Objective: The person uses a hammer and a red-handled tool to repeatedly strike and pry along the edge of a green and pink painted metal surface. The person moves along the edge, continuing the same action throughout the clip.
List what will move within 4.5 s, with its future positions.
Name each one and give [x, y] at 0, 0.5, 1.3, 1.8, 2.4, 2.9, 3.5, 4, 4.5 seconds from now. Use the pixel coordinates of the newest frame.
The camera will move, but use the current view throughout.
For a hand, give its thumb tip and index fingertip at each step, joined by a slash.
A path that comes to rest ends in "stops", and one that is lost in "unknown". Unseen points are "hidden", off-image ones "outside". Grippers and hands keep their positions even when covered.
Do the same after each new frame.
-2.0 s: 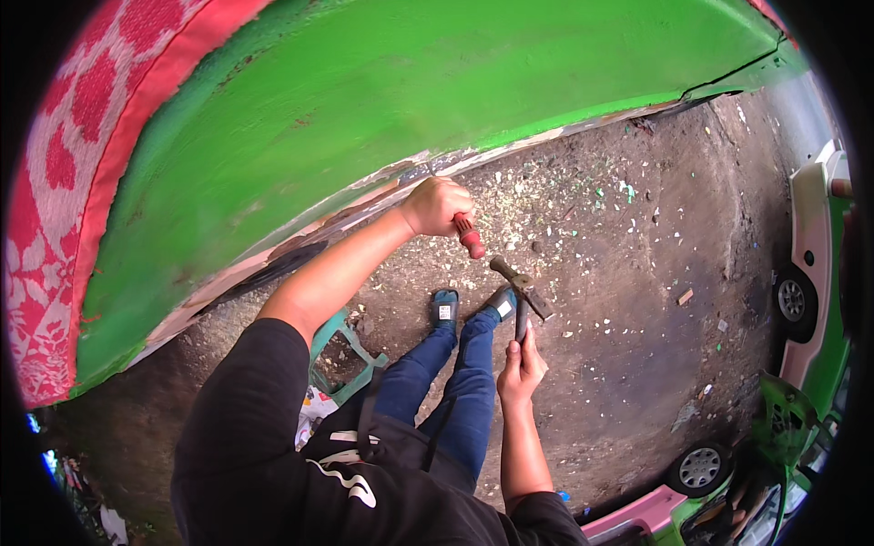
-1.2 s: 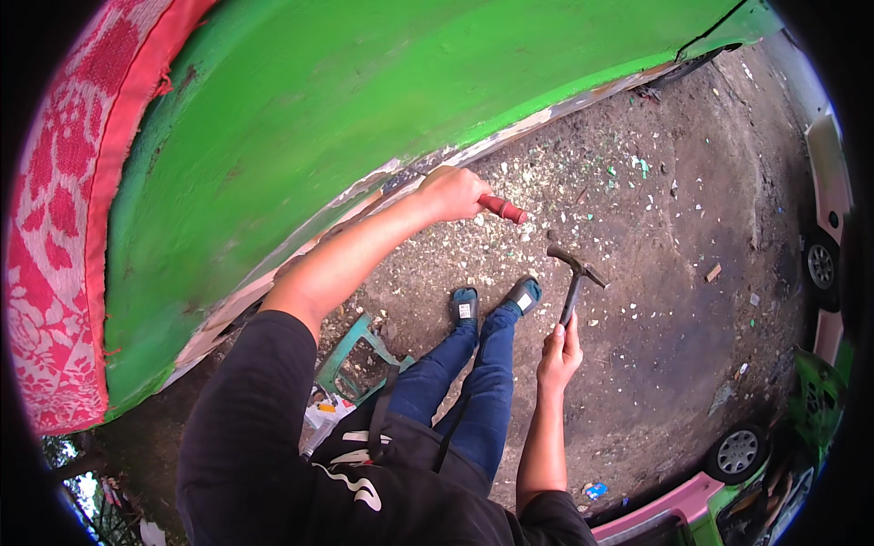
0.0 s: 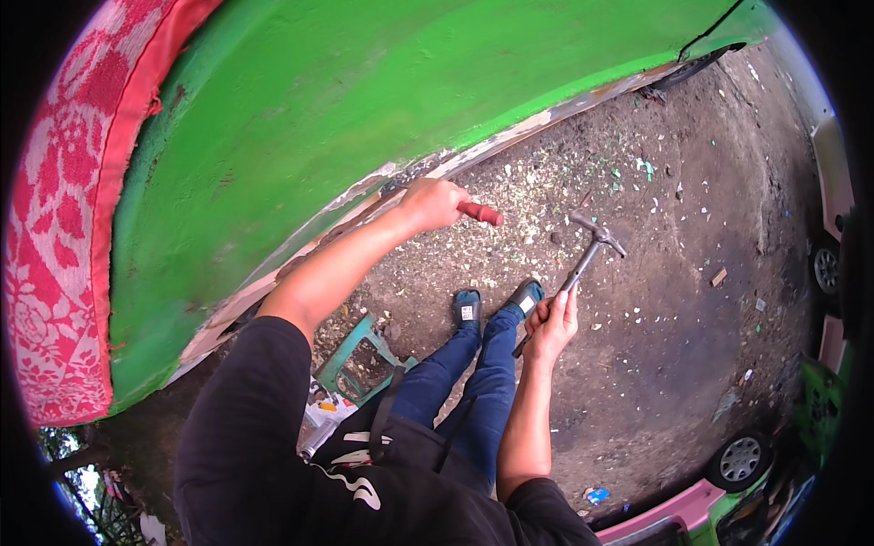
red-handled screwdriver: [472, 210] [488, 210] [483, 193] [464, 222] [402, 301] [368, 306] [366, 384] [370, 415] [340, 388]
metal hammer: [589, 254] [576, 261] [545, 240] [541, 272] [625, 364] [632, 302] [622, 240] [534, 298] [512, 304]
left hand: [457, 208]/[461, 206] [468, 204]/[472, 202] [462, 194]/[465, 192] [459, 217]/[454, 215] [402, 306]/[412, 296] [382, 309]/[380, 281] [374, 371]/[369, 365] [375, 398]/[369, 396] [346, 377]/[338, 371]
right hand: [562, 293]/[569, 277] [553, 302]/[562, 286] [535, 287]/[546, 269] [531, 320]/[539, 299] [594, 425]/[598, 411] [620, 385]/[621, 366] [648, 307]/[638, 299] [580, 353]/[577, 330] [545, 378]/[551, 346]

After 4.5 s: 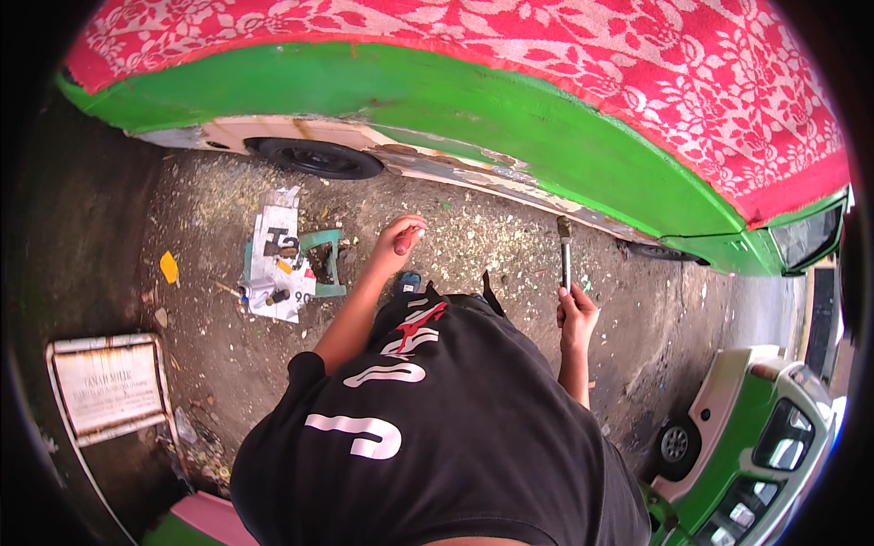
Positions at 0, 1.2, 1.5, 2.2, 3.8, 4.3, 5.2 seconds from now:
red-handled screwdriver: [407, 239] [425, 224] [450, 219] [466, 193] [469, 194] stops
metal hammer: [565, 251] [535, 266] [544, 274] [549, 269] [523, 247] [523, 247] [506, 236]
left hand: [420, 235]/[422, 227] [440, 225]/[441, 219] [460, 221]/[468, 213] [471, 193]/[481, 189] [465, 195]/[475, 193] [468, 196]/[477, 194] [474, 195]/[481, 193]
right hand: [560, 289]/[562, 281] [532, 301]/[537, 296] [541, 307]/[544, 303] [546, 302]/[547, 302] [521, 277]/[526, 276] [521, 276]/[527, 275] [513, 267]/[518, 257]

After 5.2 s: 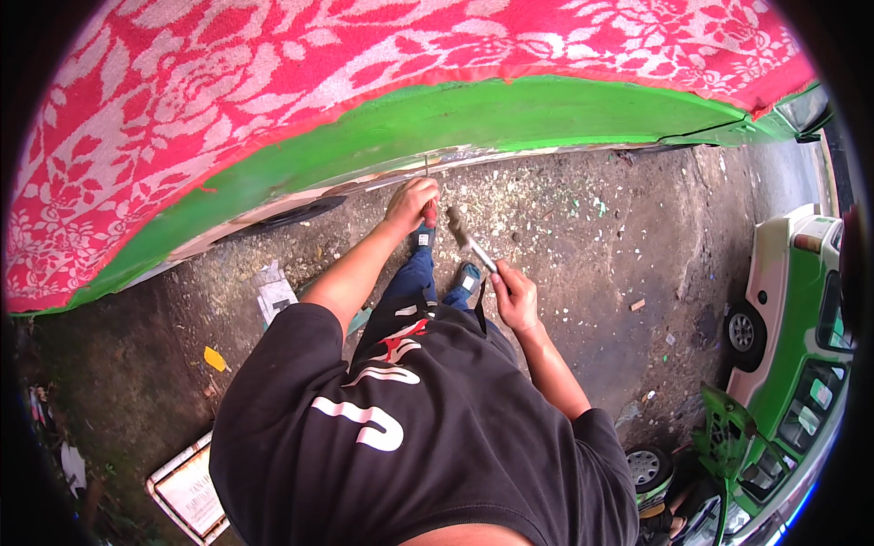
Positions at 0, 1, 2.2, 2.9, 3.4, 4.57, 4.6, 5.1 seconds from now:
red-handled screwdriver: [430, 206] [434, 203] [436, 200] [435, 200] [442, 188] [443, 201] [443, 201] [445, 182]
metal hammer: [474, 244] [473, 245] [482, 246] [480, 248] [470, 220] [493, 241] [491, 241] [492, 230]
left hand: [429, 203]/[435, 199] [433, 200]/[439, 196] [437, 201]/[446, 191] [438, 199]/[448, 188] [439, 192]/[447, 180] [446, 200]/[452, 193] [445, 199]/[452, 192] [444, 184]/[450, 180]
right hand: [493, 276]/[495, 262] [495, 274]/[498, 263] [500, 277]/[505, 267] [497, 278]/[503, 270] [491, 251]/[496, 242] [508, 275]/[514, 265] [507, 275]/[512, 264] [510, 264]/[513, 252]

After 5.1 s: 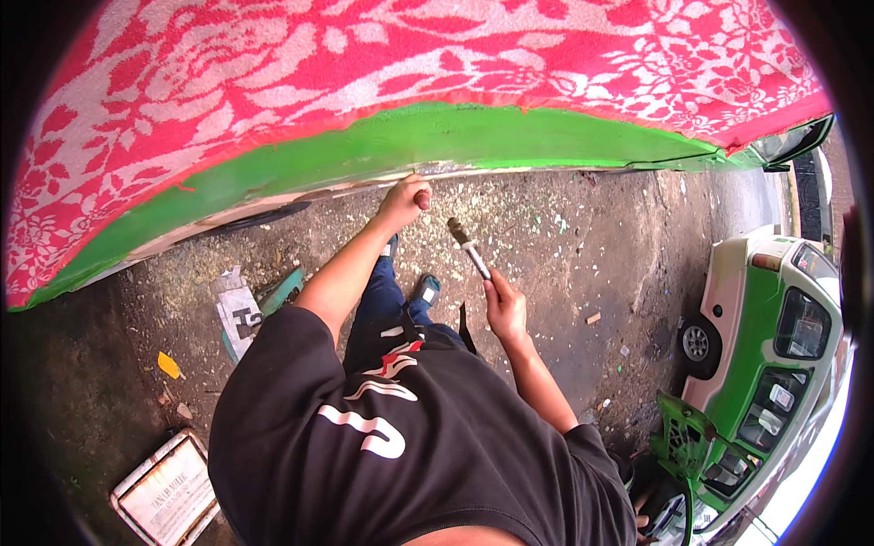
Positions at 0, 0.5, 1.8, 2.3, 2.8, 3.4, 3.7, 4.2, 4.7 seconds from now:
red-handled screwdriver: [422, 197] [424, 210] [393, 233] [362, 275] [334, 295] [293, 297] [279, 299] [253, 274] [258, 254]
metal hammer: [470, 248] [477, 252] [506, 256] [499, 268] [483, 266] [430, 260] [405, 271] [390, 248] [385, 224]
left hand: [421, 198]/[427, 194] [425, 214]/[431, 205] [394, 235]/[400, 230] [366, 269]/[370, 269] [338, 288]/[341, 287] [298, 290]/[298, 288] [284, 288]/[282, 287] [261, 262]/[254, 257] [260, 244]/[258, 238]
right hand: [487, 283]/[490, 271] [493, 289]/[496, 281] [502, 288]/[513, 302] [500, 308]/[505, 310] [484, 302]/[492, 306] [433, 299]/[453, 311] [413, 312]/[436, 323] [400, 288]/[424, 298] [404, 262]/[432, 265]

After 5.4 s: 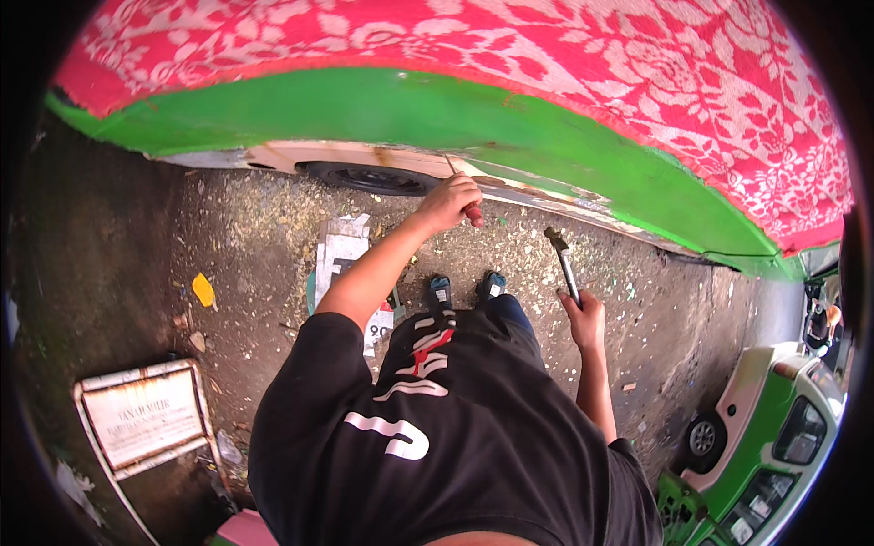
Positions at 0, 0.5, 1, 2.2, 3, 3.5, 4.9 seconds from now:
red-handled screwdriver: [470, 207] [496, 202] [498, 206] [498, 194] [492, 215] [484, 218] [485, 212]
metal hammer: [564, 259] [563, 267] [540, 266] [523, 238] [528, 258] stops
left hand: [467, 208]/[473, 203] [487, 202]/[491, 199] [492, 213]/[491, 198] [489, 189]/[487, 188] [486, 202]/[485, 201] [478, 204]/[478, 204] [479, 200]/[476, 200]
right hand: [562, 296]/[573, 310] [553, 297]/[557, 310] [524, 288]/[522, 298] [512, 264]/[524, 255] [513, 280]/[523, 269] [514, 286]/[524, 276] [502, 282]/[512, 274]

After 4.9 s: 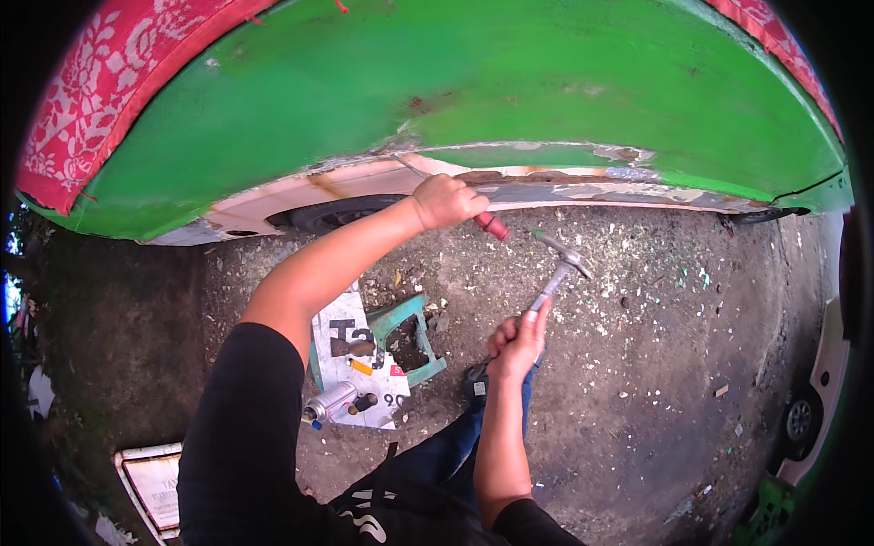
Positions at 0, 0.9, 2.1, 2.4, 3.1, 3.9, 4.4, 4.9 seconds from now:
red-handled screwdriver: [485, 220] [496, 195] [500, 183] [499, 180] [491, 217] [494, 203] [497, 191] [496, 188]
metal hammer: [557, 277] [539, 257] [572, 238] [592, 239] [571, 256] [612, 270] [609, 258] [601, 249]
left hand: [473, 205]/[468, 205] [480, 186]/[475, 187] [481, 176]/[480, 176] [481, 177]/[479, 174] [479, 206]/[474, 205] [480, 191]/[476, 190] [479, 185]/[477, 184] [479, 184]/[480, 181]
right hand: [532, 313]/[547, 298] [524, 295]/[536, 275] [562, 274]/[572, 256] [572, 275]/[585, 257] [560, 298]/[571, 277] [578, 310]/[597, 291] [578, 293]/[595, 275] [568, 283]/[582, 265]

